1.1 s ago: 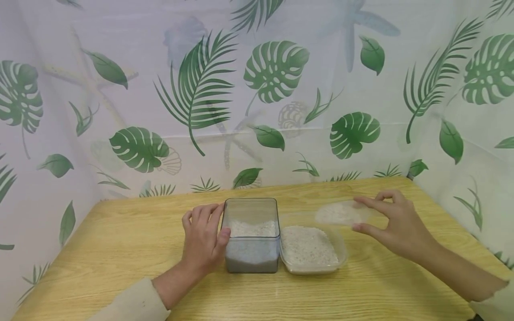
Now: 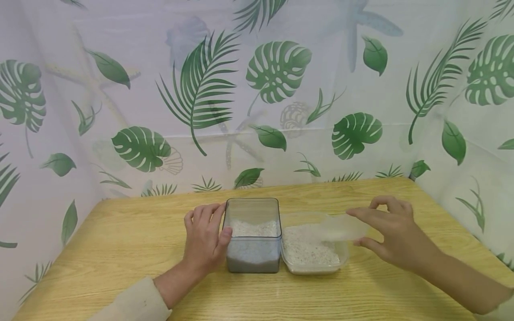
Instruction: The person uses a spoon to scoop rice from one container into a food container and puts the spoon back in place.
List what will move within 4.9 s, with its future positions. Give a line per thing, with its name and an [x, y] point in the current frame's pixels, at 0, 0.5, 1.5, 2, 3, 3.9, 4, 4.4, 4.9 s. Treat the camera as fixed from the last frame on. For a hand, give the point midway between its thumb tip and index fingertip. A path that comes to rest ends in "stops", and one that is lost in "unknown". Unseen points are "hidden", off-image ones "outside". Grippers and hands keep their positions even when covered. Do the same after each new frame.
translucent plastic scoop: [341, 229] [329, 237] [249, 223] [247, 226] [247, 226] [247, 223] [248, 222] [251, 220] [253, 216]
right hand: [351, 222] [338, 226] [261, 215] [259, 218] [253, 222] [256, 214] [258, 212] [264, 209] [271, 205]

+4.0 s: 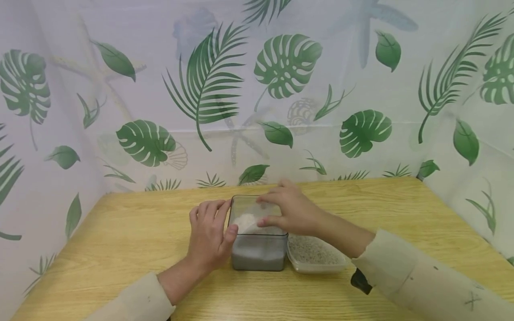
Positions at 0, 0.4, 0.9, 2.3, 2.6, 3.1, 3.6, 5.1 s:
translucent plastic scoop: [254, 220] [257, 218] [259, 214] [331, 210] [323, 231] [320, 235] stops
right hand: [264, 210] [270, 207] [277, 203] [346, 205] [340, 219] [337, 224] stops

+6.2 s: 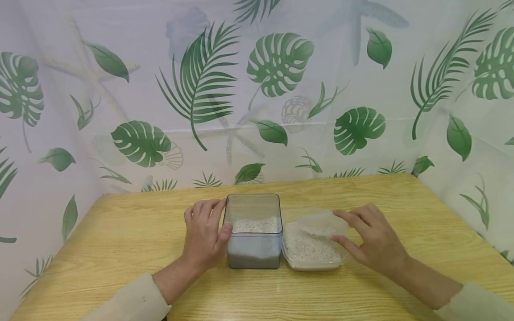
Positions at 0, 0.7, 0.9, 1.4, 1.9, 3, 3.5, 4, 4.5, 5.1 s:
translucent plastic scoop: [321, 225] [320, 223] [320, 222] [321, 228] [313, 198] [252, 225] [262, 226] [257, 228] [256, 227] [251, 226]
right hand: [334, 221] [335, 220] [337, 218] [339, 216] [336, 186] [268, 214] [278, 218] [279, 223] [274, 223] [267, 221]

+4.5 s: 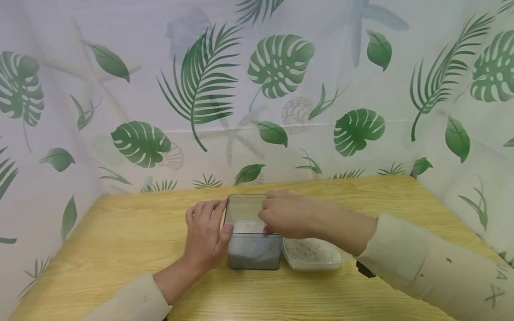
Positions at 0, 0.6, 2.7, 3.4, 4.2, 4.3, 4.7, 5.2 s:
translucent plastic scoop: [257, 228] [252, 227] [256, 214] [271, 198] [326, 203] [333, 205] [352, 217] [351, 231]
right hand: [275, 224] [268, 222] [281, 202] [297, 191] [346, 198] [351, 201] [369, 212] [367, 223]

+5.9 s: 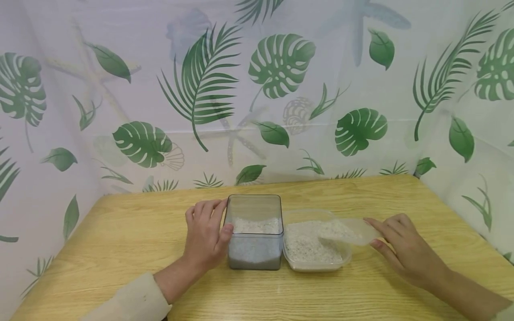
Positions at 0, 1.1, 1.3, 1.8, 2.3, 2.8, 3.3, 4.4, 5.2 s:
translucent plastic scoop: [348, 232] [340, 236] [338, 237] [330, 237] [326, 238] [324, 242] [323, 242] [300, 188] [256, 214]
right hand: [367, 225] [363, 226] [361, 227] [355, 228] [353, 229] [355, 234] [353, 235] [332, 189] [275, 201]

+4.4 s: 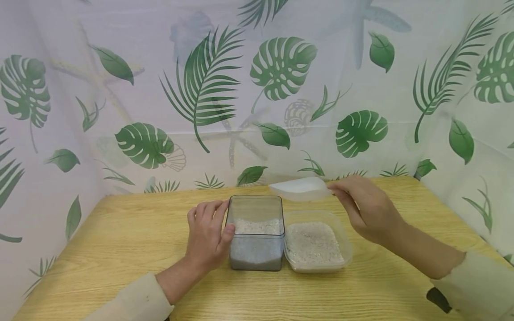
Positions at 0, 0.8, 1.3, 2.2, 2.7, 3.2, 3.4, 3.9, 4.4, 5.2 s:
translucent plastic scoop: [301, 189] [257, 214] [251, 224] [249, 231] [249, 231] [249, 230] [249, 229] [252, 229] [250, 230] [255, 222]
right hand: [333, 190] [277, 202] [264, 212] [265, 218] [265, 218] [266, 217] [267, 216] [270, 224] [273, 218] [288, 214]

